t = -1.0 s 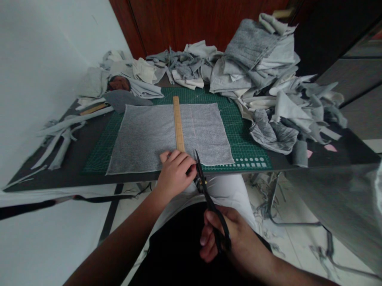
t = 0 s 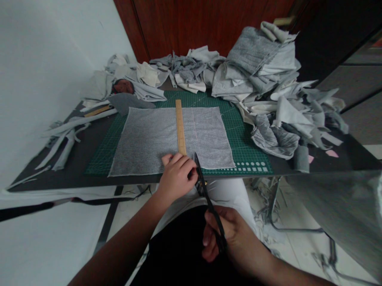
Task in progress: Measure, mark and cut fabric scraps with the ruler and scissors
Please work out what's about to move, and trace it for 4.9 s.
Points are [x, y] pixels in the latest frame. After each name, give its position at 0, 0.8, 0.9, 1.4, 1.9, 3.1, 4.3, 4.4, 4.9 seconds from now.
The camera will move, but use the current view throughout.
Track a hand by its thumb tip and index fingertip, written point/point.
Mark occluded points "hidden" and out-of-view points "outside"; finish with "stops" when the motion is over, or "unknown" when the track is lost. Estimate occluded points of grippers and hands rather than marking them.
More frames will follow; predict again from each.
black scissors: [208, 199] [205, 190] [204, 190] [202, 188] [201, 184] [198, 169] [194, 161] [194, 160] [193, 156]
right hand: [204, 210]/[202, 230] [202, 200]/[200, 217] [200, 198]/[198, 215] [198, 196]/[195, 210] [195, 191]/[195, 209] [195, 174]/[194, 193] [189, 162]/[190, 177] [188, 162]/[189, 177] [186, 156]/[189, 174]

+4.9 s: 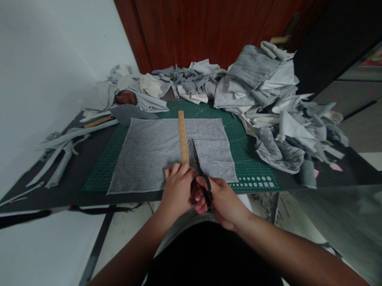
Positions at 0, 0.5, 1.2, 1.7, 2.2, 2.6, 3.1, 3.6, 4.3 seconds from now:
black scissors: [201, 173] [199, 168] [199, 165] [197, 161] [195, 155] [193, 151] [193, 146] [193, 141] [191, 136]
left hand: [197, 187]/[196, 183] [197, 188]/[195, 184] [197, 186]/[195, 185] [191, 184]/[195, 184] [192, 181]/[196, 180] stops
right hand: [194, 174]/[196, 192] [193, 169]/[192, 183] [193, 167]/[188, 179] [190, 163]/[189, 171] [192, 156]/[190, 164] [190, 152]/[190, 159] [188, 147]/[188, 154] [188, 142]/[188, 150] [187, 135]/[186, 142]

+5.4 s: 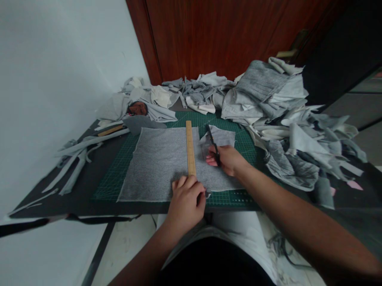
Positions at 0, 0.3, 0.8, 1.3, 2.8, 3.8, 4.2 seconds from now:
black scissors: [214, 146] [256, 149] [261, 150] stops
wooden ruler: [190, 149] [191, 149] [183, 143] [128, 148] [128, 159] stops
large grey fabric piece: [166, 162] [166, 162] [166, 162] [170, 172] [223, 91] [199, 186] [199, 186]
left hand: [200, 192]/[203, 195] [192, 187]/[195, 177] [177, 175]/[182, 172] [96, 170]/[103, 169] [117, 79]/[117, 78] [168, 169]/[165, 170] [172, 171]/[173, 166]
right hand: [211, 150]/[211, 156] [256, 163]/[257, 165] [209, 202]/[202, 182] [207, 219]/[199, 206] unknown

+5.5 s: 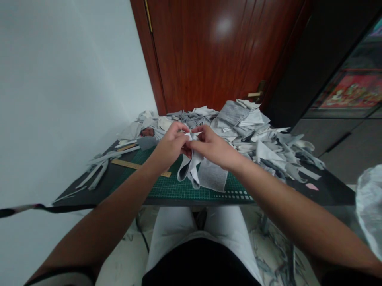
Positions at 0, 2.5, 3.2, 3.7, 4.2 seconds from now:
large grey fabric piece: [190, 161] [145, 111] [217, 116] [204, 136] [182, 121]
left hand: [191, 138]/[190, 131] [129, 71]/[132, 63] [147, 106]/[148, 107] unknown

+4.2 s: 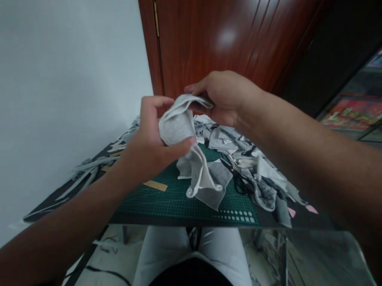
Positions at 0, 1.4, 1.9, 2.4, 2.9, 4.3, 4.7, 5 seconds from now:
large grey fabric piece: [190, 141] [194, 160] [186, 159] [177, 168] [184, 158] [182, 171] [182, 198] [195, 210]
left hand: [194, 141]/[176, 107] [150, 158]/[150, 156] [142, 113]/[143, 114] [183, 133]/[178, 116] [110, 83]/[90, 65] [136, 102]/[117, 108] [189, 112]/[176, 118] [195, 108]/[179, 111]
right hand: [186, 92]/[189, 93] [221, 108]/[221, 107] [195, 118]/[207, 111] [178, 122]/[181, 132] [256, 76]/[241, 85] [230, 103]/[231, 112] [189, 96]/[196, 114] [194, 106]/[201, 126]

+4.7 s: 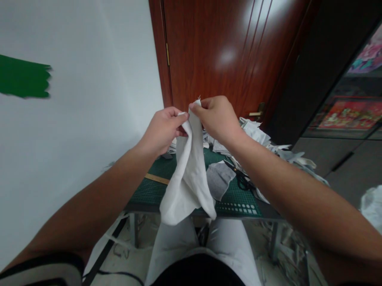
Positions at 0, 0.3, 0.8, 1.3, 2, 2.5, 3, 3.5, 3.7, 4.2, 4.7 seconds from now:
large grey fabric piece: [188, 173] [197, 180] [202, 168] [215, 146] [190, 159] [225, 163] [229, 150] [203, 164] [205, 175] [201, 187] [202, 190]
left hand: [191, 115]/[183, 119] [194, 112]/[185, 114] [197, 129]/[190, 104] [175, 144]/[177, 139] [192, 118]/[202, 86] [190, 199]/[200, 185] [154, 150]/[152, 150] [146, 134]/[144, 132] [161, 145]/[158, 136] [175, 163]/[176, 160] [166, 186]/[170, 180]
right hand: [190, 105]/[196, 116] [194, 111]/[199, 123] [203, 114]/[200, 116] [239, 83]/[237, 81] [207, 136]/[206, 109] [206, 99]/[205, 109] [270, 105]/[270, 110] [259, 121]/[255, 125] [231, 148]/[234, 138] [178, 212]/[175, 200] [182, 207]/[181, 205]

